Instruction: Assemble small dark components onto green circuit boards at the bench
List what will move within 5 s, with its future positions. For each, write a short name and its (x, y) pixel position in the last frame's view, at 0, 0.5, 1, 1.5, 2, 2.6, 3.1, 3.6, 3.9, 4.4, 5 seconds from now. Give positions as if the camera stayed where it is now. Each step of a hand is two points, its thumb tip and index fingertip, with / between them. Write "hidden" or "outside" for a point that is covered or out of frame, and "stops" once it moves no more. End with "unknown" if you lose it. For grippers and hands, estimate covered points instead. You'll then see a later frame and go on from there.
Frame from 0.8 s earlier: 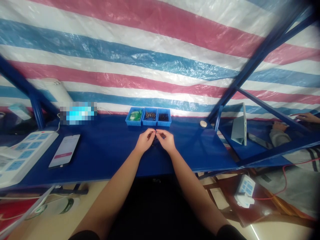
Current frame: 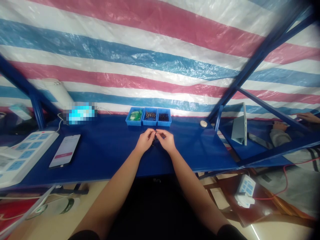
small dark component: (155, 131) (156, 131) (156, 132) (155, 131) (155, 118) hidden hidden hidden hidden hidden hidden
right hand: (157, 134)/(156, 130) (158, 134)/(156, 130) (158, 134)/(157, 130) (158, 134)/(157, 131) (155, 122)/(154, 117) (158, 132)/(157, 132) (154, 133)/(154, 134) (159, 136)/(158, 136) (157, 136)/(157, 135) (159, 129)/(158, 129) (154, 134)/(155, 133)

